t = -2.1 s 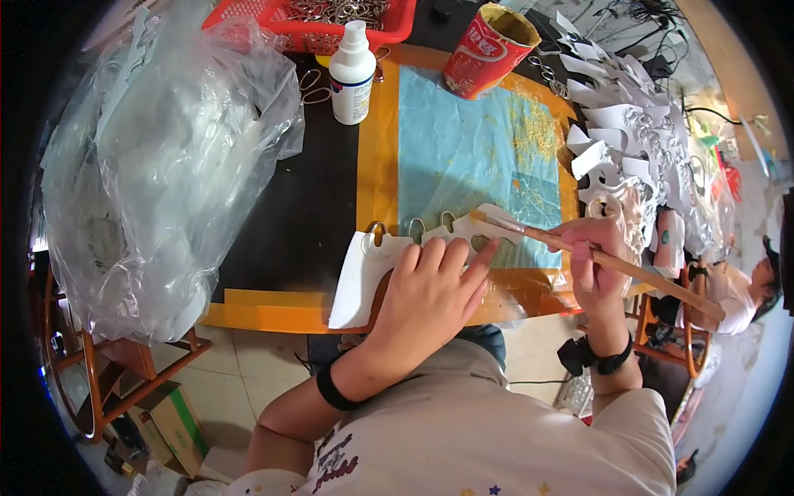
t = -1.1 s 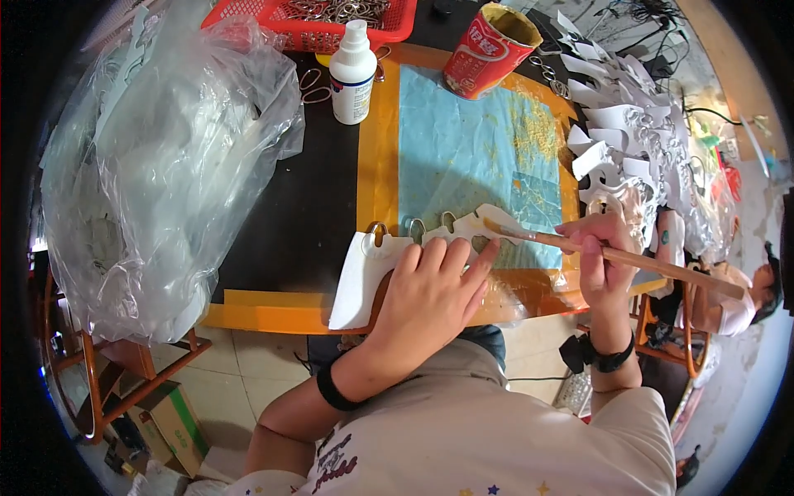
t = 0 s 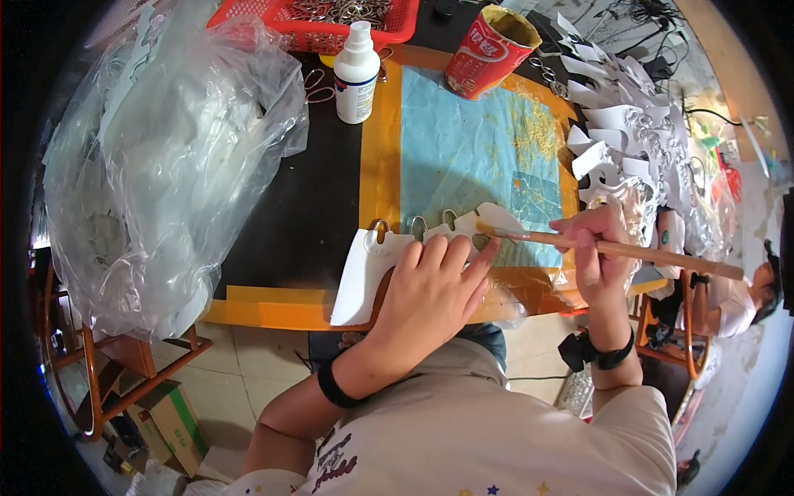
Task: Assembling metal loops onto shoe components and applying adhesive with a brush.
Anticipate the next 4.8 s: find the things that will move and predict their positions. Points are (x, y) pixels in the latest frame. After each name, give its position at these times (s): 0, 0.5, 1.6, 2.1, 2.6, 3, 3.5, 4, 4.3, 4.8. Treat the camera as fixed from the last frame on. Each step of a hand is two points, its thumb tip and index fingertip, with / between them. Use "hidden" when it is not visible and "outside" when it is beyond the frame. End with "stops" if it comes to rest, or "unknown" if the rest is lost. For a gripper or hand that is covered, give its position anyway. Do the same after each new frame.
wooden-handled glue brush: (614, 248) (609, 244) (614, 238) (616, 235) (619, 236) (608, 231) (631, 204) (611, 226) (611, 227) (691, 125)
white shoe component with metal loops: (424, 241) (426, 241) (425, 239) (425, 239) (426, 238) (426, 237) (437, 239) (447, 237) (411, 183) (383, 247)
left hand: (478, 281)/(496, 239) (478, 281)/(497, 239) (477, 281)/(495, 239) (477, 282)/(496, 239) (478, 282)/(495, 240) (477, 282)/(495, 240) (442, 251)/(441, 215) (449, 250)/(424, 235) (390, 214)/(399, 193) (393, 276)/(419, 250)
right hand: (577, 227)/(571, 231) (575, 223)/(572, 224) (582, 219)/(572, 226) (579, 218)/(572, 222) (587, 217)/(579, 223) (581, 211)/(573, 218) (652, 202)/(638, 178) (633, 220)/(621, 210) (634, 222)/(621, 213) (715, 128)/(693, 119)

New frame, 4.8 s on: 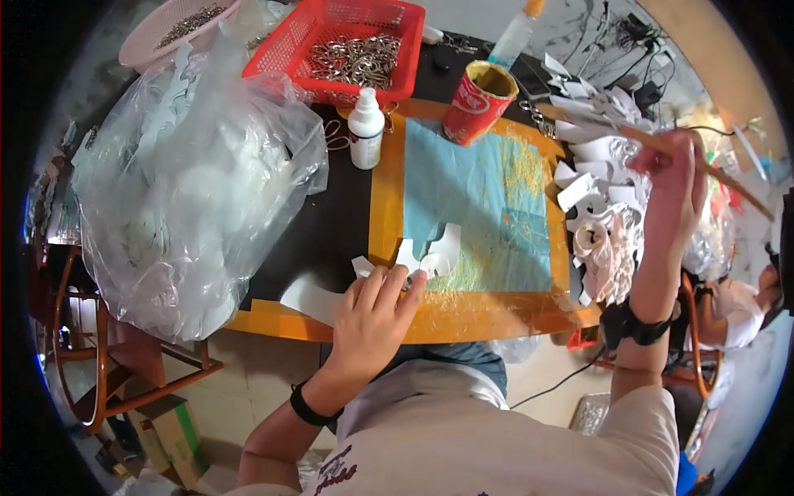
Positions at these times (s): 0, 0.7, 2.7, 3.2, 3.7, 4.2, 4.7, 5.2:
wooden-handled glue brush: (658, 144) (601, 41) (550, 291) (557, 296) (556, 287) (558, 293) (559, 294) (568, 289)
right hand: (680, 141)/(660, 137) (578, 34)/(569, 42) (515, 275)/(520, 277) (520, 279)/(522, 282) (524, 271)/(526, 277) (518, 277)/(519, 283) (521, 277)/(522, 280) (545, 279)/(548, 266)

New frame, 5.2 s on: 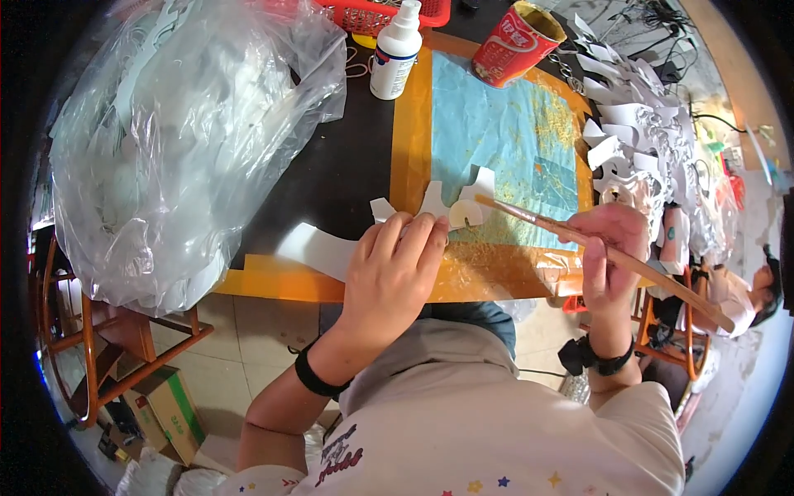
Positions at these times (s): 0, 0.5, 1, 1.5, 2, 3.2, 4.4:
wooden-handled glue brush: (608, 250) (586, 268) (580, 282) (705, 108) (595, 8) (667, 218) (588, 292)
right hand: (585, 237)/(587, 224) (557, 253)/(567, 240) (551, 260)/(557, 252) (734, 111)/(712, 95) (570, 2)/(574, 12) (653, 208)/(638, 183) (561, 279)/(561, 268)

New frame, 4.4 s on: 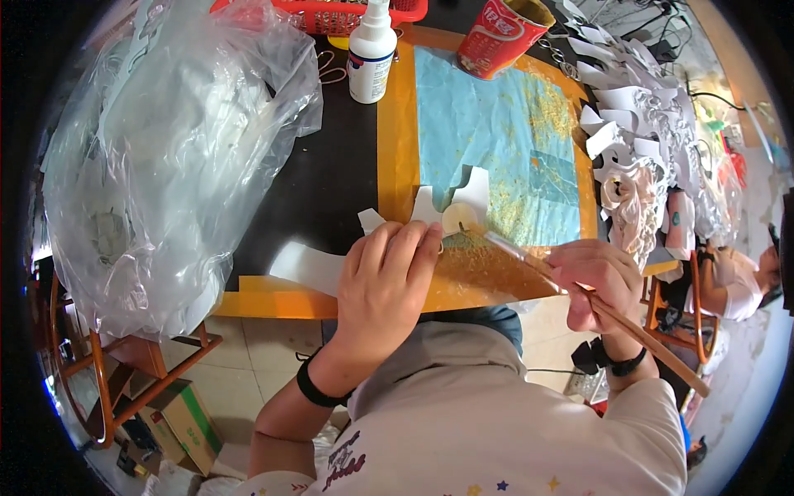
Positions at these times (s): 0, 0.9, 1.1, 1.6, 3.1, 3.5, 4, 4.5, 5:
wooden-handled glue brush: (591, 295) (575, 298) (593, 296) (597, 305) (570, 192) stops
white shoe component with metal loops: (404, 232) (406, 231) (404, 232) (403, 231) (446, 221) (556, 210) (693, 144) (683, 93) (664, 101)
left hand: (420, 258)/(431, 228) (420, 256)/(434, 228) (418, 259)/(431, 229) (415, 255)/(436, 228) (431, 216)/(427, 204) (574, 211)/(545, 194) (724, 140)/(669, 103) (725, 74)/(674, 47) (689, 147)/(635, 64)
right hand: (562, 282)/(562, 271) (550, 275)/(550, 266) (564, 278)/(563, 269) (572, 288)/(564, 276) (595, 210)/(591, 169) (637, 157)/(615, 173) (739, 138)/(718, 164) (726, 106)/(707, 132) (711, 109)/(700, 123)

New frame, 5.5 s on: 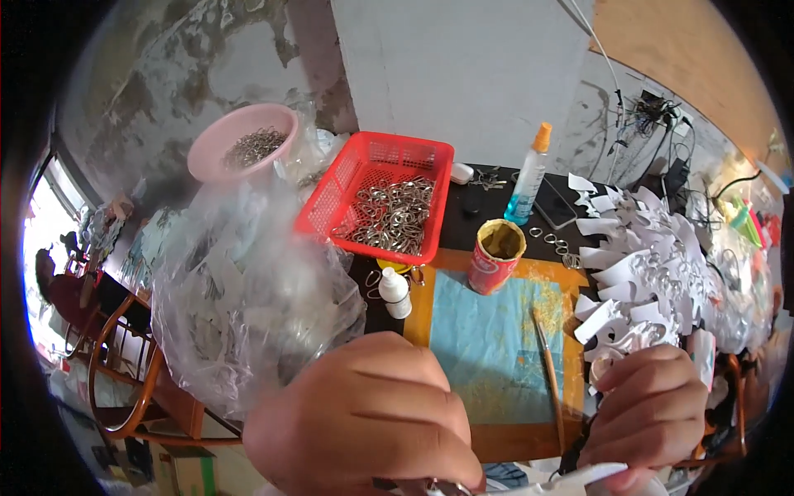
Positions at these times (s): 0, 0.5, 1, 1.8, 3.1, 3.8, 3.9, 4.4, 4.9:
white shoe component with metal loops: (496, 492) (464, 312) (443, 464) (460, 339) (386, 428) (450, 327) (451, 324) (460, 318) (416, 281)
left hand: (450, 495)/(453, 477) (439, 341)/(448, 328) (456, 489)/outside (470, 362)/(441, 350) outside (448, 338)/(423, 311) (449, 329)/(432, 305) (463, 329)/(452, 304) (402, 256)/(391, 252)
right hand: (600, 483)/(609, 445) (562, 326)/(570, 307) (584, 442)/(598, 459) (551, 350)/(577, 332) outside (554, 251)/(553, 241) (552, 253)/(552, 243) (553, 251)/(560, 246) (565, 231)/(563, 220)

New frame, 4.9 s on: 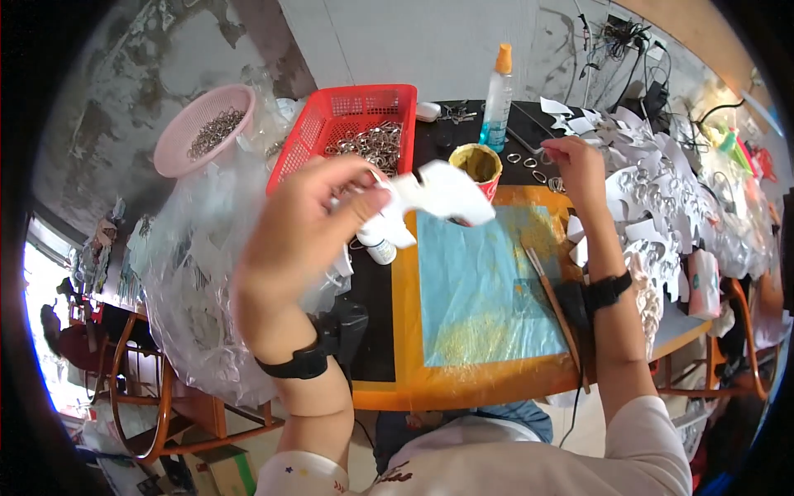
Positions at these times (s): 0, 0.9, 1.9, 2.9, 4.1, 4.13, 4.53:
white shoe component with metal loops: (395, 207) (437, 249) (465, 206) (462, 220) (486, 231) (483, 230) (473, 211)
small metal loop: (545, 154) (468, 219) (474, 188) (478, 176) (495, 186) (492, 180) (482, 163)
left hand: (374, 182)/(365, 183) (466, 246)/(425, 229) (468, 222)/(448, 205) (472, 185)/(476, 179) (478, 168)/(479, 178) (475, 167)/(476, 177) (473, 163)/(463, 175)
right hand: (551, 151)/(547, 140) (483, 214)/(476, 181) (489, 191)/(484, 175) (497, 195)/(493, 173) (517, 203)/(515, 193) (518, 201)/(515, 191) (487, 198)/(509, 175)

